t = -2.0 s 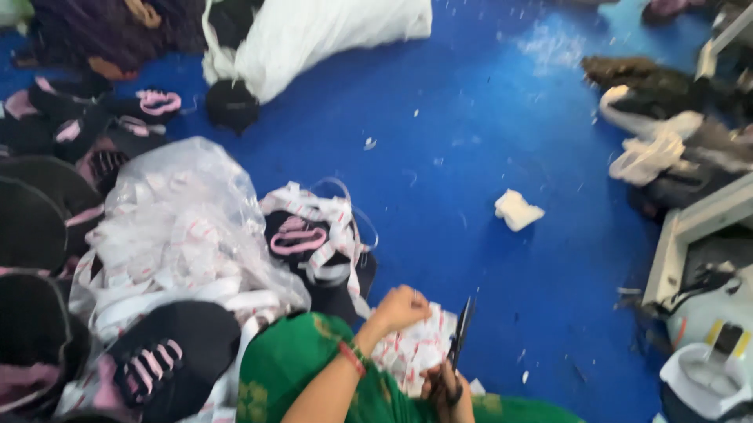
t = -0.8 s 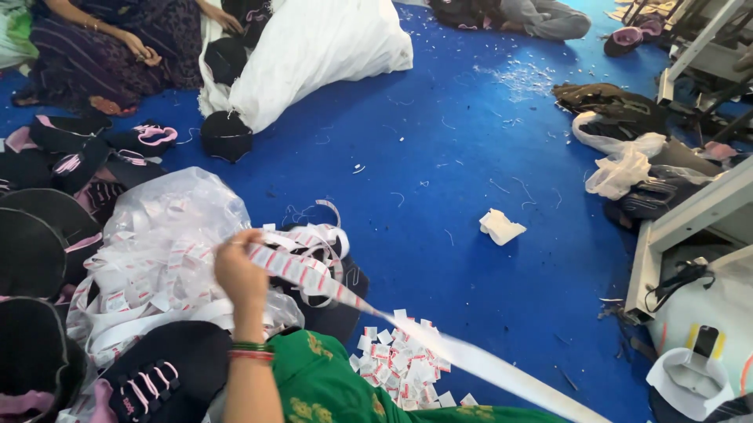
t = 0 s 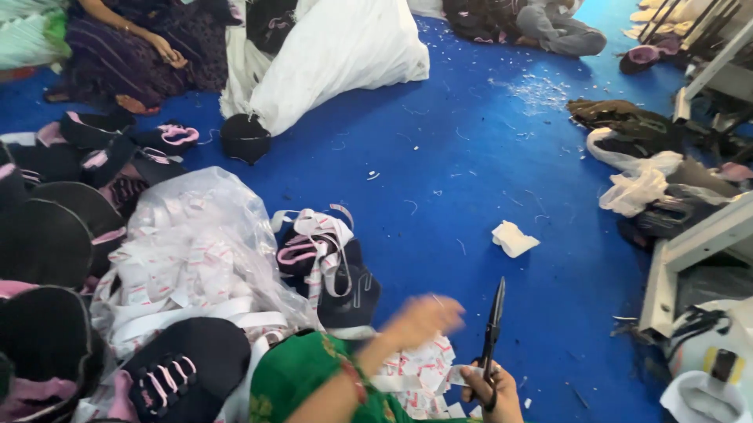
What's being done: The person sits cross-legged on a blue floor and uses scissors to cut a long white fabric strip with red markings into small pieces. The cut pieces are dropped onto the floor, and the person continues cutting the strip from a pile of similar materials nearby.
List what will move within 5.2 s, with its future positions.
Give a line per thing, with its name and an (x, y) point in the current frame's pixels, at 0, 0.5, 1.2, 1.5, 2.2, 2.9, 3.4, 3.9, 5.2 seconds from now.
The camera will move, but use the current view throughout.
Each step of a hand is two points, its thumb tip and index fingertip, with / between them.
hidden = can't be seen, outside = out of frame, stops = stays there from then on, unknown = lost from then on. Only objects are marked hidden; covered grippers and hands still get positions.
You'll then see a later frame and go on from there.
black scissors: (491, 347) (502, 363) (460, 356) (433, 362) (433, 356) (480, 351) (432, 358) stops
long white fabric strip with red markings: (412, 378) (414, 360) (420, 301) (421, 311) (425, 315) (437, 353) (424, 315) stops
left hand: (451, 318)/(453, 316) (397, 316)/(396, 309) (419, 300)/(420, 302) (420, 305)/(420, 306) (423, 312)/(425, 311) (431, 351)/(433, 349) (420, 311)/(422, 311) stops
right hand: (469, 369)/(472, 370) (477, 381)/(478, 380) (466, 369)/(439, 383) (438, 377)/(419, 392) (429, 379)/(419, 393) (457, 365)/(452, 371) (439, 375)/(417, 390) (430, 384)/(425, 400) (435, 377)/(416, 392)

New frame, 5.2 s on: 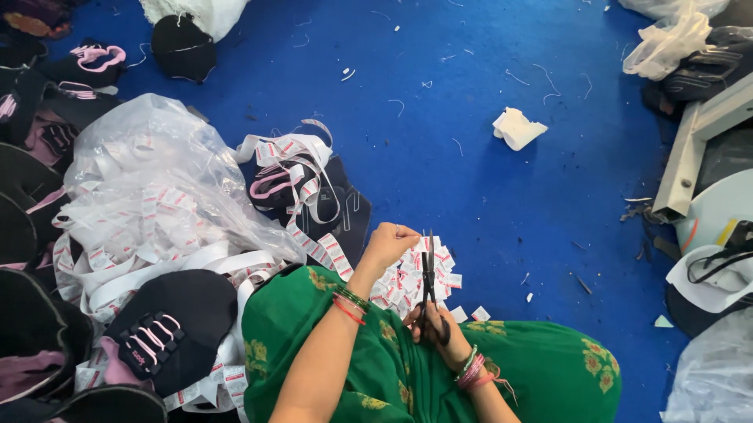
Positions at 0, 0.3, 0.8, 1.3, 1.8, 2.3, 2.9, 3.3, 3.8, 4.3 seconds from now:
black scissors: (429, 287) (429, 285) (474, 272) (429, 285) (446, 278) (451, 283) (430, 285) (432, 286) (482, 274) (443, 283)
long white fabric strip with red markings: (420, 243) (420, 242) (420, 248) (418, 247) (424, 261) (419, 240) (422, 245) (421, 245) (421, 262) (417, 233)
left hand: (417, 238)/(417, 238) (418, 238)/(418, 238) (420, 255)/(419, 254) (417, 244)/(417, 245) (424, 261)/(425, 259) (413, 242)/(414, 240) (418, 243)/(422, 240) (416, 243)/(421, 241) (422, 269)/(421, 265) (412, 233)/(415, 229)
right hand: (432, 303)/(413, 318) (422, 309)/(418, 321) (465, 285)/(444, 294) (430, 307)/(415, 319) (436, 299)/(425, 312) (455, 297)/(428, 310) (429, 309)/(416, 320) (425, 312)/(421, 323) (461, 287)/(450, 293) (449, 299)/(421, 312)

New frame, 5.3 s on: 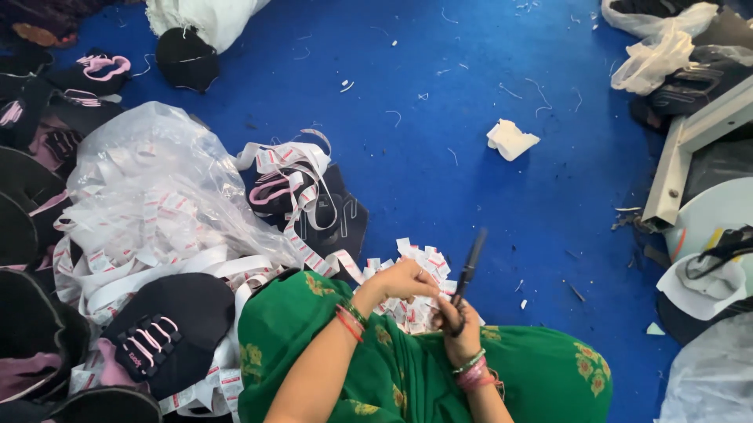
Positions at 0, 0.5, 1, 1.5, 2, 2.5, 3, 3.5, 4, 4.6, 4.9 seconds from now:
black scissors: (465, 280) (446, 288) (438, 289) (430, 291) (476, 284) (443, 289) (432, 291) (430, 294) (466, 282) (432, 291) (432, 292)
long white fabric strip with red markings: (438, 294) (416, 246) (418, 242) (421, 249) (426, 286) (416, 244) (422, 249) (419, 256) (420, 259) (425, 250) (424, 252)
left hand: (432, 288)/(433, 287) (412, 246)/(414, 242) (412, 241)/(415, 238) (417, 247)/(420, 245) (424, 287)/(424, 284) (412, 241)/(413, 240) (419, 247)/(420, 246) (420, 255)/(417, 252) (419, 265)/(418, 263) (420, 246)/(421, 245) (419, 249)/(420, 249)
right hand: (446, 300)/(440, 305) (448, 302)/(425, 315) (442, 306)/(417, 320) (425, 316)/(417, 329) (453, 299)/(446, 303) (446, 307)/(422, 320) (435, 311)/(414, 323) (424, 318)/(421, 331) (455, 298)/(442, 305) (434, 313)/(416, 323) (426, 318)/(420, 331)

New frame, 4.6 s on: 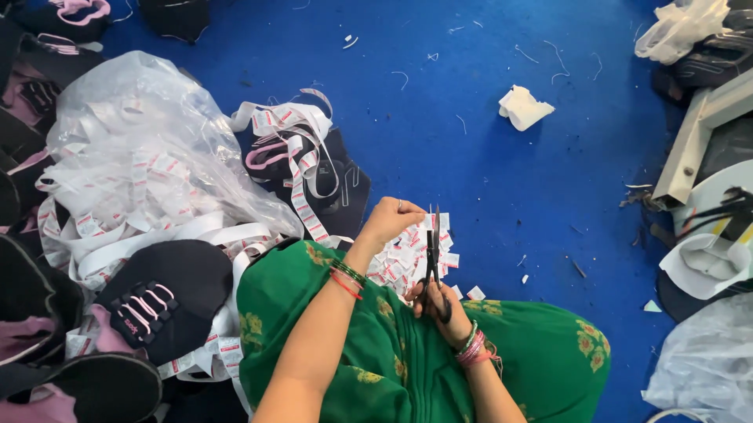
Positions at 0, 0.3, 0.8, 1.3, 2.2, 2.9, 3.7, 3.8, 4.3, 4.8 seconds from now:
black scissors: (432, 261) (432, 262) (473, 252) (423, 267) (472, 255) (424, 264) (461, 257) (449, 262) (441, 262) (441, 261)
left hand: (421, 216)/(422, 215) (420, 218)/(421, 218) (419, 237)/(421, 236) (413, 212)/(413, 212) (418, 229)/(417, 226) (417, 216)/(415, 215) (417, 226)/(414, 225) (413, 217)/(411, 216) stops
right hand: (433, 283)/(414, 293) (424, 288)/(418, 300) (460, 266)/(440, 275) (425, 284)/(409, 293) (460, 268)/(442, 275) (418, 289)/(408, 299) (452, 273)/(433, 284) (448, 276)/(426, 287) (442, 278)/(419, 291) (442, 275)/(419, 289)

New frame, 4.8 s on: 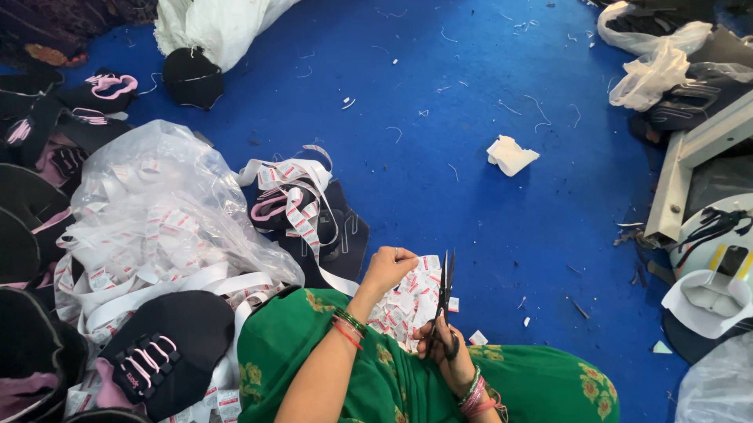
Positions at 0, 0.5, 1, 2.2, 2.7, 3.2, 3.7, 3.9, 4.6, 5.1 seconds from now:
black scissors: (444, 302) (443, 302) (443, 301) (428, 307) (444, 301) (452, 304) (445, 303) (444, 303) (422, 309) (459, 298)
long white fabric strip with red markings: (419, 263) (420, 265) (420, 267) (418, 266) (417, 283) (414, 268) (415, 261) (416, 260) (413, 266) (438, 312)
left hand: (416, 261)/(415, 259) (418, 263)/(416, 263) (418, 264)/(417, 264) (416, 264)/(415, 262) (423, 290)/(422, 287) (411, 267)/(411, 263) (411, 258)/(410, 256) (411, 257)/(410, 254) (410, 264)/(410, 263) (428, 308)/(429, 305)
right hand: (445, 316)/(423, 332) (443, 316)/(423, 332) (440, 316)/(423, 332) (429, 328)/(416, 340) (432, 323)/(425, 332) (452, 315)/(436, 331) (450, 316)/(428, 332) (449, 316)/(427, 331) (420, 332)/(408, 345) (444, 321)/(437, 325)

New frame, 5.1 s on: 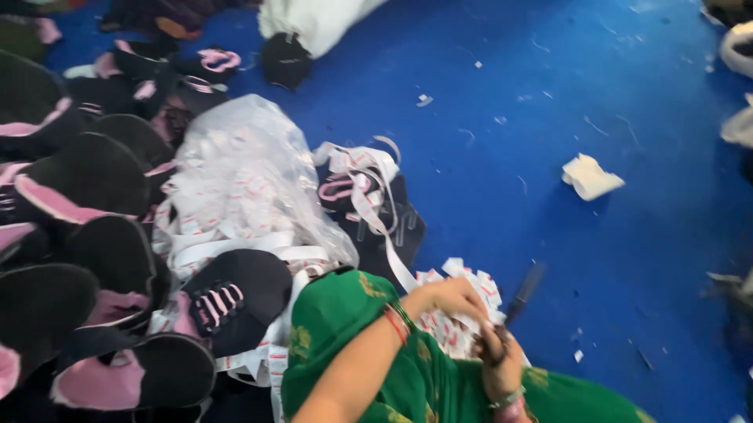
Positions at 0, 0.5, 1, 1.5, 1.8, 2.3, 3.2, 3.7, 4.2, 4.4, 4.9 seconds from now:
black scissors: (513, 311) (498, 311) (476, 310) (530, 314) (503, 314) (478, 308) (478, 310) (497, 312) (483, 314) (480, 311) (505, 310)
long white fabric strip with red markings: (488, 320) (475, 259) (475, 266) (483, 317) (476, 257) (476, 266) (475, 267) (479, 288) (477, 260) (478, 268) (481, 300)
left hand: (479, 313)/(479, 310) (470, 257)/(470, 255) (474, 262)/(474, 261) (480, 313)/(478, 312) (471, 255)/(471, 253) (474, 263)/(473, 262) (470, 261)/(471, 261) (482, 293)/(483, 292) (476, 258)/(475, 258) (475, 263)/(475, 264) (482, 301)/(483, 300)
right hand: (492, 330)/(484, 333) (501, 331)/(472, 338) (467, 333)/(456, 345) (501, 325)/(496, 327) (504, 329)/(475, 336) (470, 334)/(459, 347) (482, 332)/(455, 342) (485, 330)/(476, 337) (490, 334)/(463, 342) (477, 334)/(459, 341) (487, 329)/(480, 337)

